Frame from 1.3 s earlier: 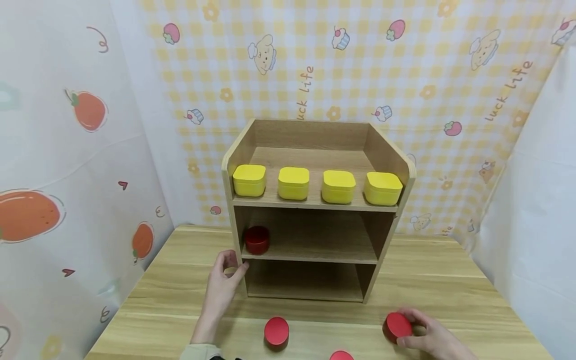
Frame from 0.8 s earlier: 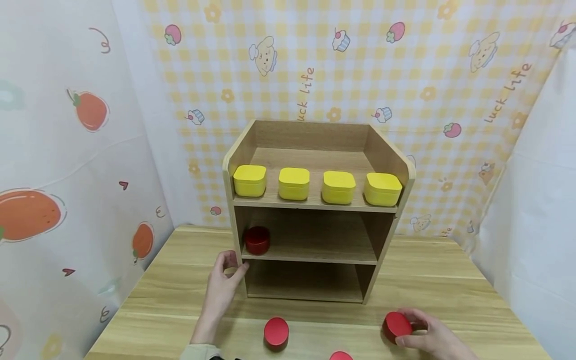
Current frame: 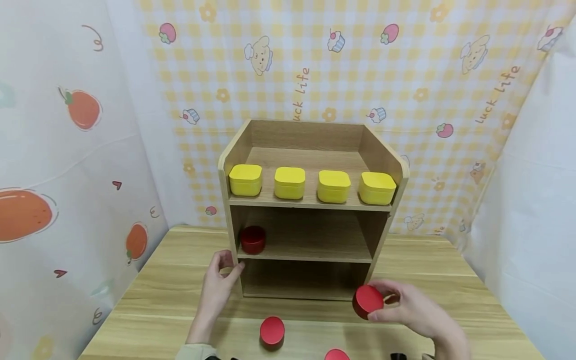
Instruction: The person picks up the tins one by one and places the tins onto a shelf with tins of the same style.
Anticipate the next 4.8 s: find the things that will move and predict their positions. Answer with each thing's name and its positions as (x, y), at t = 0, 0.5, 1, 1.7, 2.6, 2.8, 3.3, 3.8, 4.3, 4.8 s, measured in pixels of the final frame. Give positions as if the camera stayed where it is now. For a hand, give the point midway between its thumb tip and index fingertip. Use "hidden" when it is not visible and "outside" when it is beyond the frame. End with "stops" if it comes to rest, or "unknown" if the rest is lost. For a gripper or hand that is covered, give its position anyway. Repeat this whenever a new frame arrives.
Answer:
round red tin: (368, 301) (331, 284) (304, 262) (290, 241) stops
right hand: (367, 304) (326, 287) (299, 262) (287, 240) (286, 239) (285, 237) (289, 234) (319, 262) (331, 294) (332, 328)

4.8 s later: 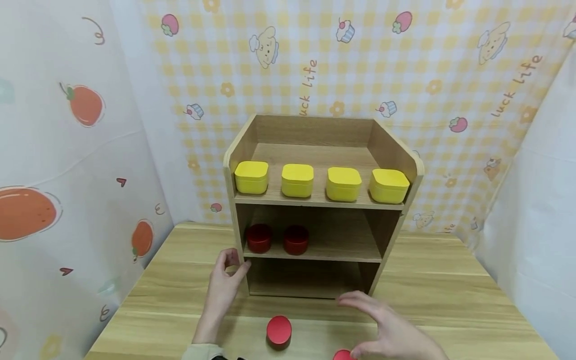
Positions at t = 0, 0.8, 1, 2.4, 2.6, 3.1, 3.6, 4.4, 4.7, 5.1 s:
round red tin: (344, 356) (344, 356) (345, 355) (346, 350) (339, 349) (326, 323) (331, 283) (334, 243) stops
right hand: (341, 330) outside outside outside (334, 355) (322, 325) (326, 286) (330, 244) stops

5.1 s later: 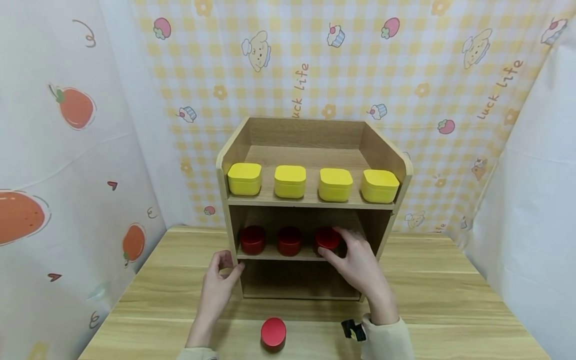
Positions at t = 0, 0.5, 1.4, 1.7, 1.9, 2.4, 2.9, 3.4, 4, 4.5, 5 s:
right hand: (323, 241) (322, 240) (322, 240) (323, 238) (323, 240) (313, 253) (304, 266) (281, 290) (262, 328) (267, 338) (269, 341)

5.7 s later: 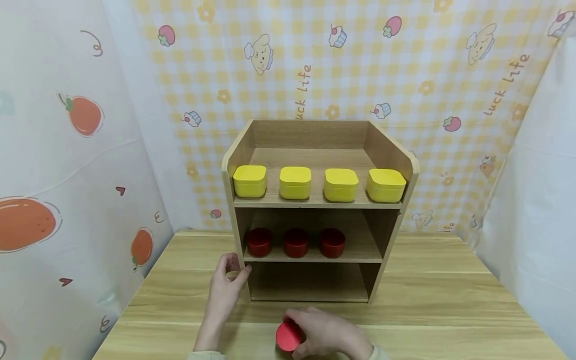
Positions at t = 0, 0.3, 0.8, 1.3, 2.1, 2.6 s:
round red tin: (289, 337) (298, 322) (324, 295) (355, 269) (366, 248) (367, 245)
right hand: (285, 345) (293, 329) (319, 300) (349, 274) (364, 249) (366, 244)

